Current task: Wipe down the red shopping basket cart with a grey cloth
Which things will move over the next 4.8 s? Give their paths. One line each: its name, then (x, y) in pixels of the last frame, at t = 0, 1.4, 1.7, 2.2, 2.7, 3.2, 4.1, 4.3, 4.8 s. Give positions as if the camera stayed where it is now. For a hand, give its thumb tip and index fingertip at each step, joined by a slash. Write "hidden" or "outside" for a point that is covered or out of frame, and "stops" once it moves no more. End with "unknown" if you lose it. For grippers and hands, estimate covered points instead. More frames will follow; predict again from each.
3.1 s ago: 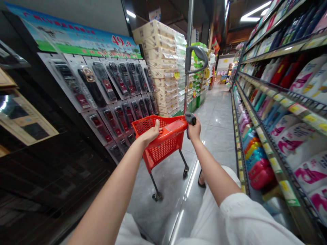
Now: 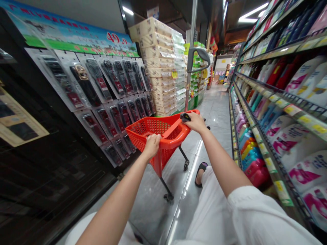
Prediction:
red shopping basket cart: (159, 140) (163, 143) (164, 142) (160, 146) (161, 158) (168, 162) (165, 166) (163, 167) (163, 170)
grey cloth: (187, 118) (203, 136) (204, 131) (197, 129) (185, 148) (192, 139) (149, 127) (149, 129) (172, 126)
left hand: (160, 135)/(161, 143) (170, 141)/(168, 139) (177, 146)/(174, 137) (175, 150)/(176, 141) (144, 147)/(142, 141) (144, 136)/(142, 138) (139, 146)/(138, 147) (137, 147)/(136, 149) (136, 146)/(135, 148)
right hand: (182, 123)/(182, 118) (196, 141)/(192, 131) (195, 136)/(192, 128) (189, 135)/(185, 130) (181, 155)/(177, 153) (189, 136)/(187, 135) (145, 131)/(143, 124) (145, 130)/(141, 126) (173, 130)/(168, 124)

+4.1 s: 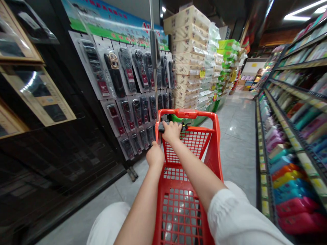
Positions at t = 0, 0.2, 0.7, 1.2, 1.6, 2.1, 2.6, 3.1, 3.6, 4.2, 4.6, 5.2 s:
red shopping basket cart: (185, 177) (183, 178) (182, 181) (179, 174) stops
grey cloth: (171, 127) (171, 129) (198, 131) (200, 132) (219, 106) (213, 133) (210, 114) (182, 111) (165, 111) (174, 108) (187, 114) (168, 113)
left hand: (158, 146)/(157, 147) (156, 147)/(155, 149) (155, 146)/(154, 147) (157, 133)/(154, 133) (157, 133)/(154, 133) (157, 133)/(154, 133) (156, 134)/(154, 134) stops
right hand: (166, 131)/(165, 123) (167, 130)/(163, 125) (199, 136)/(193, 128) (203, 139)/(196, 131) (219, 116)/(213, 106) (213, 144)/(207, 137) (208, 115)/(208, 110) (175, 112)/(175, 112) (161, 118)/(154, 112) (177, 109)/(174, 103) (183, 116)/(181, 111) (164, 117)/(158, 113)

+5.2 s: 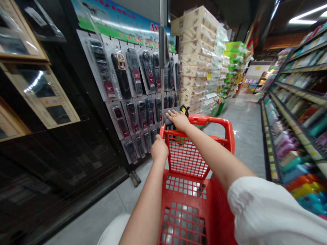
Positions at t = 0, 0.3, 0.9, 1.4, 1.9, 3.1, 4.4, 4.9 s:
grey cloth: (176, 115) (184, 115) (195, 118) (219, 117) (222, 122) (171, 129) (197, 135) (235, 102)
right hand: (172, 120)/(166, 115) (179, 121)/(177, 121) (196, 125)/(188, 120) (221, 121)/(212, 118) (227, 125)/(219, 127) (167, 130)/(167, 128) (198, 141)/(188, 132) (234, 113)/(229, 103)

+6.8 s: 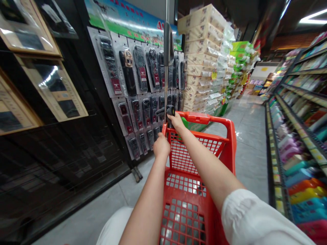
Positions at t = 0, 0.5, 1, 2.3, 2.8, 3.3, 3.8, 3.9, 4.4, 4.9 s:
red shopping basket cart: (192, 182) (192, 183) (193, 184) (189, 181) (186, 176) (188, 178) (191, 180) (191, 182) stops
grey cloth: (167, 111) (162, 129) (161, 129) (162, 69) (168, 53) (164, 67) (167, 127) (173, 130) (178, 130) (186, 139)
left hand: (165, 139)/(163, 138) (168, 138)/(166, 131) (152, 133)/(161, 131) (149, 132)/(161, 128) (150, 131)/(161, 128) (151, 132)/(162, 128) (151, 132)/(161, 128) (152, 131)/(162, 128) (154, 130)/(165, 127) (154, 130)/(166, 127)
right hand: (167, 115)/(164, 115) (170, 136)/(161, 128) (168, 132)/(161, 129) (166, 85)/(160, 75) (171, 68)/(169, 51) (167, 84)/(157, 66) (173, 134)/(165, 127) (178, 135)/(170, 130) (174, 133)/(169, 127) (181, 149)/(176, 144)

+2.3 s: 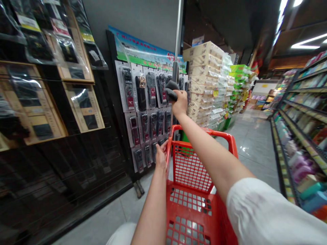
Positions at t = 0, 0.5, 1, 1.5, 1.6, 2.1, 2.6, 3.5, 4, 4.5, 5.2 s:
grey cloth: (172, 91) (177, 79) (174, 89) (174, 140) (180, 143) (184, 143) (192, 151) (202, 159) (218, 169) (203, 163) (183, 154)
right hand: (175, 103)/(171, 95) (180, 90)/(179, 77) (176, 103)/(168, 89) (180, 147)/(172, 140) (184, 148)/(177, 143) (180, 146)/(176, 140) (187, 162)/(182, 156) (198, 165)/(192, 155) (210, 174)/(218, 164) unknown

